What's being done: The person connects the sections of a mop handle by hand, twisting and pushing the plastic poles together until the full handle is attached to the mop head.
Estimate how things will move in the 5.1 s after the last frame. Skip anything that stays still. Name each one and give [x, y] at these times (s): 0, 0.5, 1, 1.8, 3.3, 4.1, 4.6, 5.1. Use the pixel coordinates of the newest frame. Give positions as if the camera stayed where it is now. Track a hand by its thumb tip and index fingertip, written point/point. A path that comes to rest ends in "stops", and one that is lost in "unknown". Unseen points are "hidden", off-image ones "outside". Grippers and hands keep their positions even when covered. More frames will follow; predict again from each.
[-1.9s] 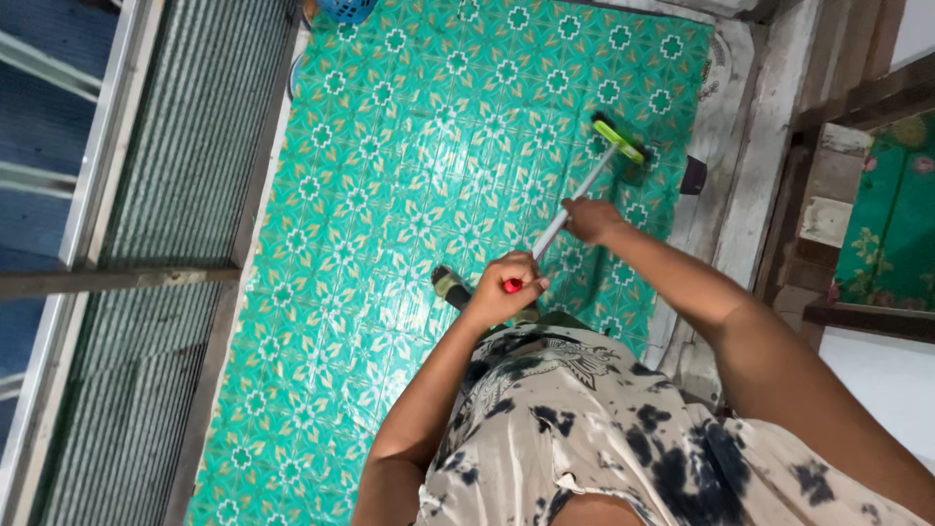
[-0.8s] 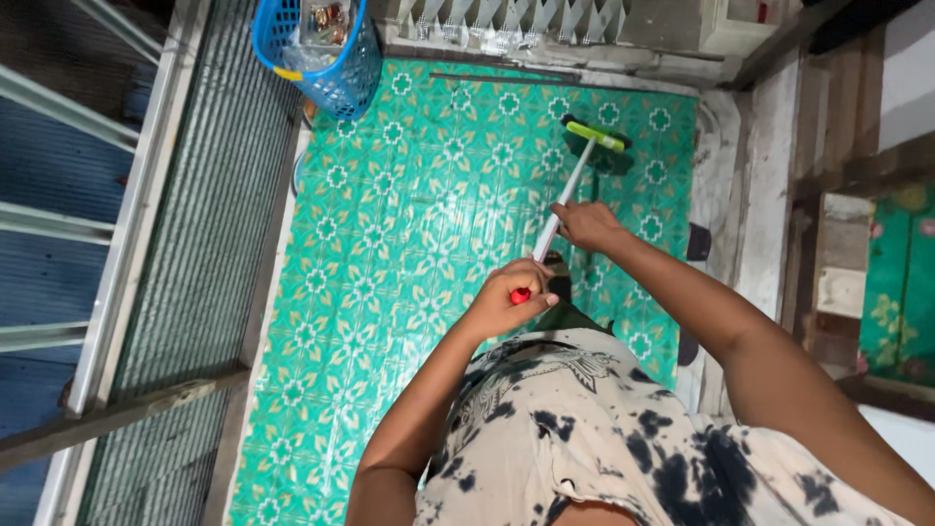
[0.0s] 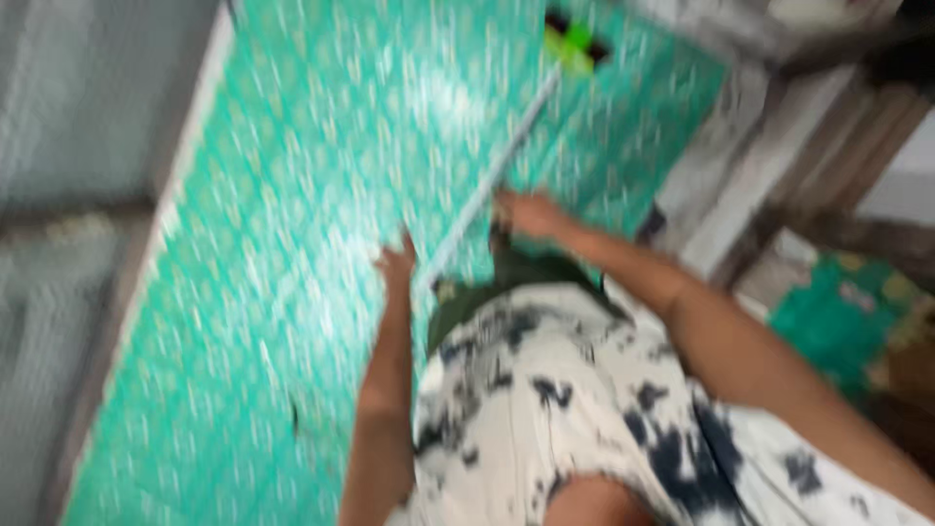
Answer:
broom with green head and white handle: [504, 156] [504, 156] [504, 156] [504, 156] [494, 167] [548, 175] [558, 146] [488, 126]
left hand: [406, 211]/[370, 222] [385, 289]/[343, 289] [439, 337]/[395, 341] [446, 293]/[419, 289] [425, 285]/[417, 282] [599, 313]/[588, 309] [616, 297]/[589, 304] [450, 236]/[427, 245]
right hand: [502, 222]/[498, 202] [464, 253]/[452, 222] [469, 289]/[448, 257] [462, 263]/[447, 244] [465, 218]/[463, 214] [561, 219]/[555, 188] [564, 175]/[559, 157] [455, 169]/[461, 139]

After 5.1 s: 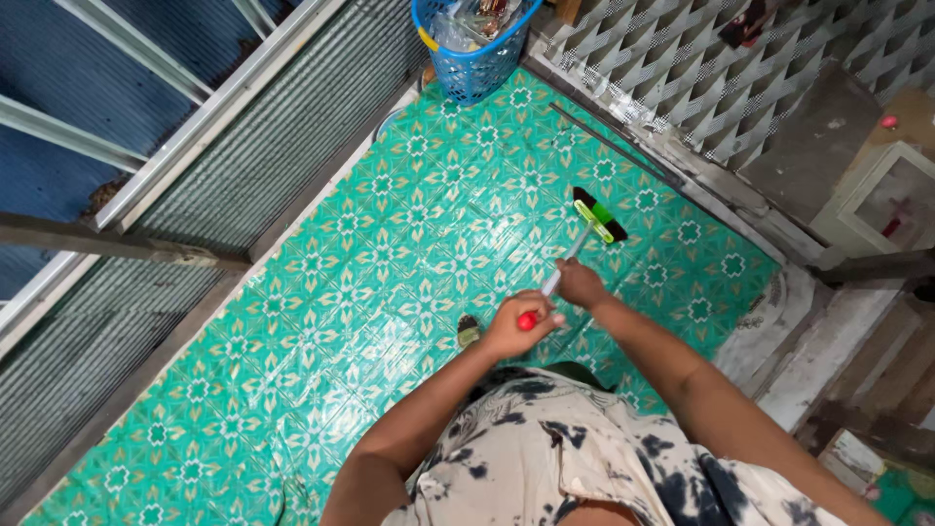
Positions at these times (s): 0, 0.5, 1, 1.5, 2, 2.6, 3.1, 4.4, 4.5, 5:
broom with green head and white handle: [567, 259] [517, 294] [651, 402] [668, 437] [592, 463] outside outside outside outside [570, 476]
left hand: [560, 322]/[538, 325] [503, 307]/[497, 321] [636, 436]/[619, 447] [656, 497]/[629, 494] outside outside outside outside outside outside
right hand: [548, 281]/[557, 259] [507, 296]/[509, 283] [638, 395]/[640, 378] [626, 437]/[646, 400] [566, 445]/[582, 422] outside/[454, 512] [582, 510]/[579, 477] outside/[404, 522] outside/[428, 504] [565, 473]/[563, 434]

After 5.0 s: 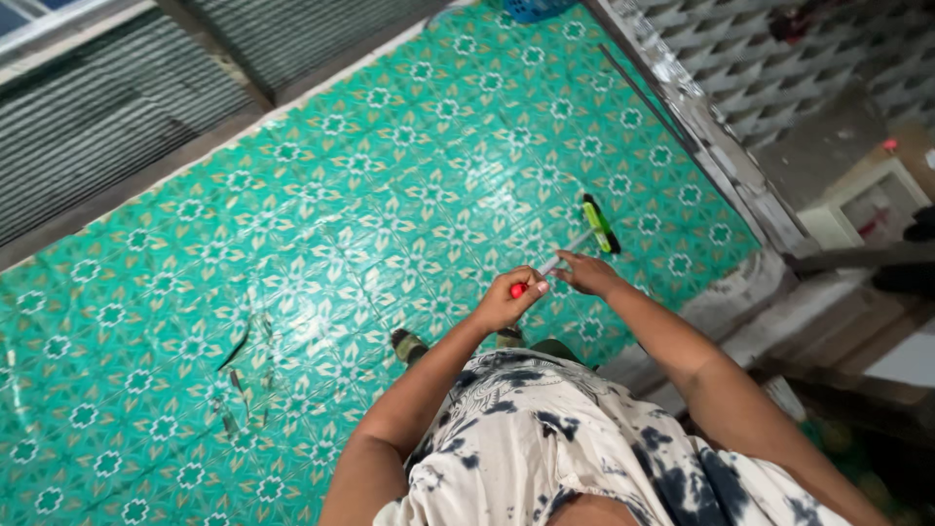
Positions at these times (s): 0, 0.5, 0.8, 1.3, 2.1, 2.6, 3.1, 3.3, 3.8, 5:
broom with green head and white handle: [561, 256] [525, 280] [425, 307] [389, 300] [608, 300] [490, 285] [448, 280] [509, 284] [592, 241] [577, 102]
left hand: [545, 285]/[529, 295] [497, 305]/[483, 322] [373, 310]/[373, 335] [319, 309]/[324, 327] [590, 326]/[569, 312] [444, 286]/[416, 281] [369, 281]/[349, 277] [443, 293]/[422, 287] [563, 249]/[553, 254] [559, 97]/[553, 102]
right hand: [551, 273]/[557, 248] [509, 295]/[517, 280] [424, 317]/[435, 301] [403, 308]/[412, 293] [599, 308]/[604, 295] [483, 295]/[492, 285] [454, 292]/[466, 285] [511, 296]/[522, 289] [578, 260]/[581, 249] [566, 130]/[568, 121]

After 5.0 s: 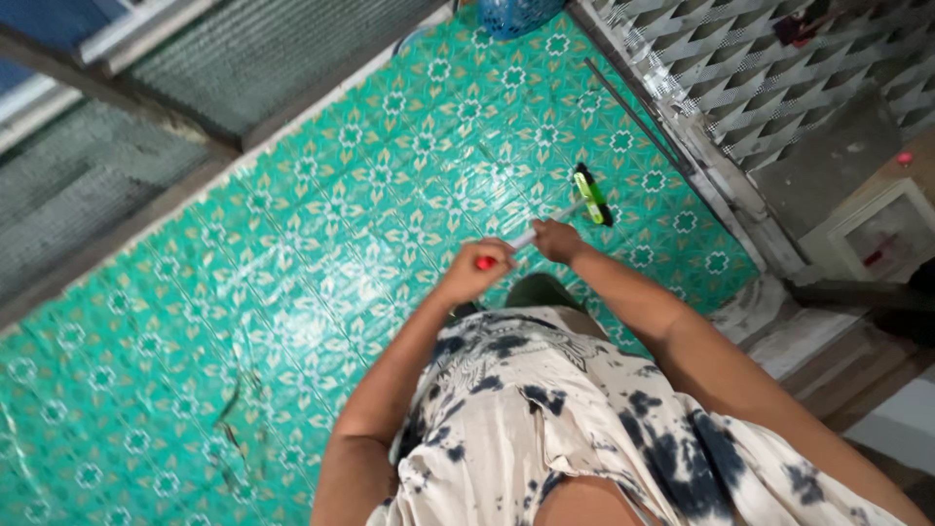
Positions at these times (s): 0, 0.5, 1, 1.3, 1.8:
broom with green head and white handle: [536, 232] [457, 208] [552, 166] [521, 183] [337, 249]
left hand: [507, 263]/[501, 268] [441, 206]/[434, 224] [477, 175]/[493, 205] [442, 189]/[455, 216] [181, 270]/[223, 290]
right hand: [532, 238]/[534, 226] [456, 218]/[450, 212] [547, 185]/[549, 175] [515, 198]/[519, 187] [361, 262]/[360, 252]

